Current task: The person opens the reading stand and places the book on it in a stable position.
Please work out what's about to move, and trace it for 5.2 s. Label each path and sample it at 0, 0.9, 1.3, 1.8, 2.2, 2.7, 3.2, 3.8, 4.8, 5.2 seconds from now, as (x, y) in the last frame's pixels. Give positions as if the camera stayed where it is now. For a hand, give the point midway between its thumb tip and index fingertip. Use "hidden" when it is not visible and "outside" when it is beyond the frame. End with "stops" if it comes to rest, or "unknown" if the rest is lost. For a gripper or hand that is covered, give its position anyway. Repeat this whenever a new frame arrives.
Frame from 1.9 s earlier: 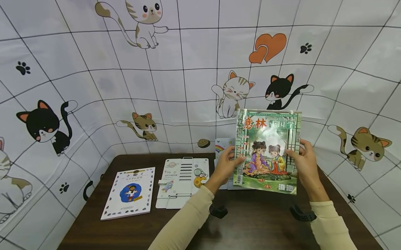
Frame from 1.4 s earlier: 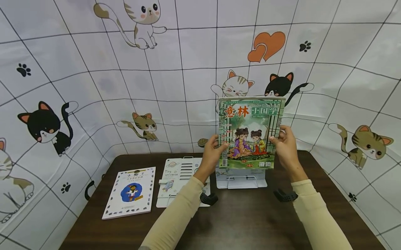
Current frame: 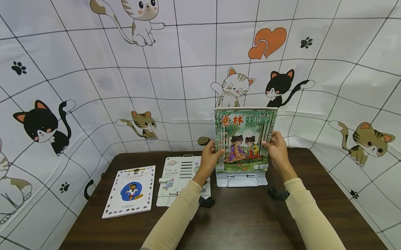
green illustrated magazine: (244, 142) (242, 150) stops
left hand: (221, 146) (217, 151) (215, 151) (214, 154) (212, 155) (197, 160) (178, 179) (168, 198) (167, 202) (167, 202)
right hand: (262, 137) (262, 144) (262, 143) (263, 143) (265, 143) (241, 155) (206, 186) (197, 199) stops

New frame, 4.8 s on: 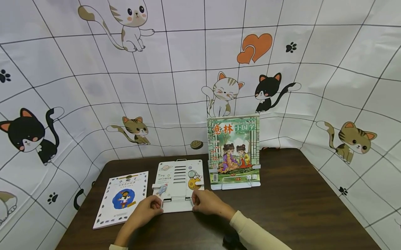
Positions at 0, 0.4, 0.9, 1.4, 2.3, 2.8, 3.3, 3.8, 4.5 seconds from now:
white space-print reading stand: (179, 183) (179, 183) (179, 182) (179, 182) (179, 183) (178, 179) (177, 177) (176, 176) (167, 174)
left hand: (161, 208) (161, 208) (160, 207) (156, 198) (155, 177) (152, 173) (153, 170) (151, 168) (151, 156)
right hand: (192, 206) (191, 205) (190, 206) (196, 189) (198, 183) (199, 180) (200, 171) (198, 171) (179, 182)

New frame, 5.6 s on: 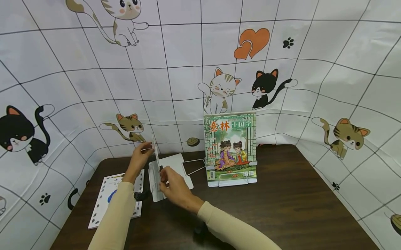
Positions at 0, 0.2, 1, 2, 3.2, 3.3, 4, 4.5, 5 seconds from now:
white space-print reading stand: (160, 172) (159, 173) (158, 173) (152, 165) (163, 160) (164, 160) (175, 161) stops
left hand: (151, 145) (150, 151) (155, 165) (143, 165) (141, 158) (142, 157) (150, 151) (150, 152) (149, 157)
right hand: (159, 179) (158, 179) (164, 178) (191, 174) (176, 178) (174, 180) (164, 184) (178, 187) (181, 183)

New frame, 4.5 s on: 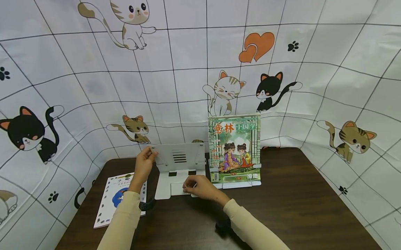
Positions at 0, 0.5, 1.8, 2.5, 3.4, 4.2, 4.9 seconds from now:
white space-print reading stand: (180, 162) (179, 165) (179, 170) (178, 170) (179, 173) stops
left hand: (155, 153) (154, 157) (152, 163) (150, 167) (179, 186) (189, 179) (168, 151)
right hand: (182, 188) (185, 184) (202, 164) (197, 153) (183, 139) (179, 139) (195, 174)

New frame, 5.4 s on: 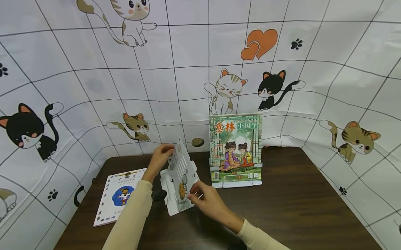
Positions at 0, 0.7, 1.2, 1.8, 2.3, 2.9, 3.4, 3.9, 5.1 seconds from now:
white space-print reading stand: (180, 174) (181, 174) (177, 168) (178, 162) (179, 163) stops
left hand: (172, 147) (172, 149) (159, 151) (155, 154) (156, 156) (150, 158) (134, 172) (109, 189) (102, 195)
right hand: (187, 194) (188, 191) (197, 172) (200, 158) (200, 157) (197, 160) (168, 185) (150, 197) (147, 198)

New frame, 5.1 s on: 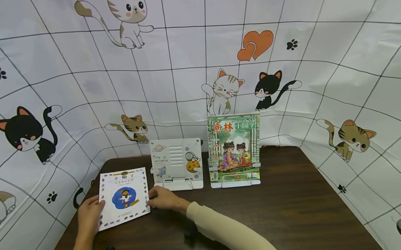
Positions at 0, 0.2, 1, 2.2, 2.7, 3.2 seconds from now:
white book with blue circle picture: (124, 197) (125, 195) (129, 187) (172, 148) (174, 151) (175, 157)
left hand: (101, 197) (101, 195) (107, 182) (154, 145) (157, 148) (156, 153)
right hand: (146, 199) (146, 197) (151, 186) (191, 145) (191, 150) (192, 152)

